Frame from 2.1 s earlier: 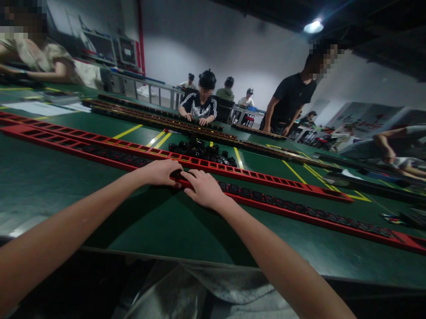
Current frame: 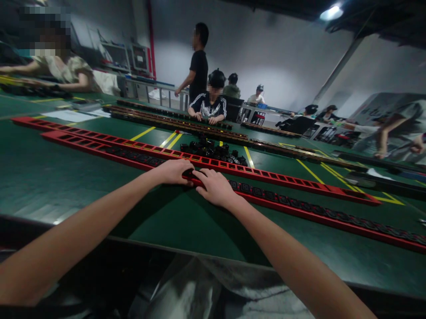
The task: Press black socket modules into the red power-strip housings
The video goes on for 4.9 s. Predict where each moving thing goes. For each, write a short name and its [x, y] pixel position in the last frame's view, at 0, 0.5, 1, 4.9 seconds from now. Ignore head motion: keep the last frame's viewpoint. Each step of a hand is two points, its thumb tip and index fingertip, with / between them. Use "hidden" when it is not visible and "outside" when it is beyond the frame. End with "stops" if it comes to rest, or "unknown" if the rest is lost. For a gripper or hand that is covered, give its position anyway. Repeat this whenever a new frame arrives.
left hand: [190, 184]/[191, 174] [190, 185]/[192, 174] [192, 183]/[193, 174] [191, 175]/[191, 172]
right hand: [195, 187]/[192, 172] [195, 187]/[191, 172] [195, 186]/[191, 173] [211, 216]/[222, 213]

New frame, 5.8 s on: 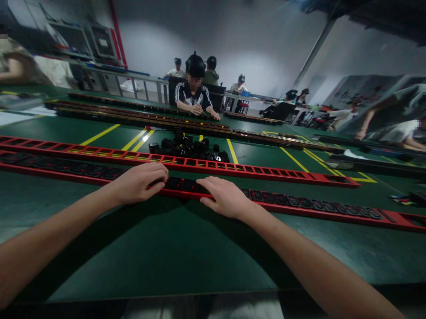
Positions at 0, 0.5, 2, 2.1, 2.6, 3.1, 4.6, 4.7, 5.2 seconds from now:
left hand: [163, 184]/[162, 186] [164, 187]/[163, 188] [163, 184]/[162, 185] [163, 184]/[163, 185] [164, 183]/[162, 186] [172, 193]/[180, 186] [171, 189]/[177, 188] [172, 189]/[177, 187] [191, 191]/[193, 185]

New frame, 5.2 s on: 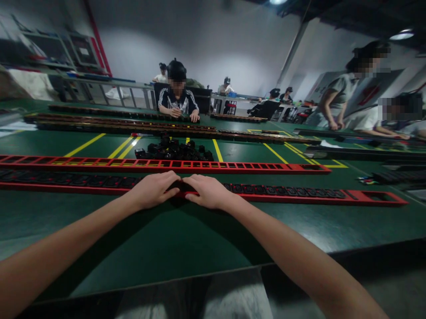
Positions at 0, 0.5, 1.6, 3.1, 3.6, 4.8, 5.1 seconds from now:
right hand: [186, 196]/[182, 182] [187, 196]/[182, 181] [187, 196]/[182, 182] [185, 196]/[180, 184] [200, 201]/[199, 185] [189, 197]/[182, 178] [187, 199]/[175, 186]

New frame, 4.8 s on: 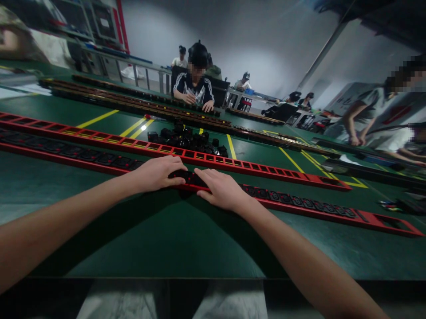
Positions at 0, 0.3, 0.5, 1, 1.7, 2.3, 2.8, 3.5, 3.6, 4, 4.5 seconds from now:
left hand: [184, 179]/[185, 172] [184, 179]/[186, 173] [187, 186]/[186, 175] [187, 187]/[187, 175] [169, 184]/[172, 171] [182, 178]/[186, 171] [183, 179]/[185, 171] [182, 179]/[185, 173] [181, 179]/[185, 173] [182, 180]/[185, 171] [185, 184]/[192, 176]
right hand: [198, 192]/[193, 171] [197, 194]/[185, 178] [198, 192]/[185, 175] [198, 192]/[185, 177] [205, 194]/[197, 170] [198, 191]/[185, 173] [196, 190]/[185, 174] [204, 191]/[196, 174] [205, 191]/[197, 175] [204, 191]/[198, 181] [202, 190]/[193, 179]

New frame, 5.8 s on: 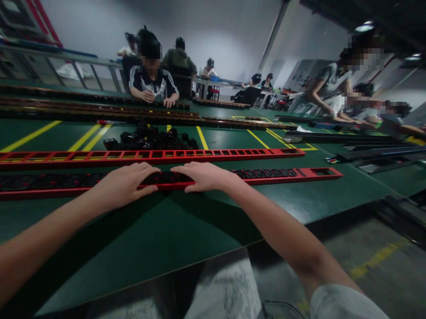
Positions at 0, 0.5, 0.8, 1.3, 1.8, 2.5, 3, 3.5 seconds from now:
left hand: [158, 186]/[160, 172] [152, 184]/[152, 172] [145, 182]/[146, 171] [155, 178]/[161, 170] [153, 176]/[161, 172] [155, 176]/[162, 171] [154, 176]/[163, 170] [163, 183]/[171, 170]
right hand: [186, 189]/[172, 170] [192, 185]/[192, 174] [185, 183]/[185, 170] [179, 183]/[167, 170] [173, 187]/[158, 172] [176, 183]/[163, 171] [181, 181]/[170, 171] [180, 181]/[171, 173]

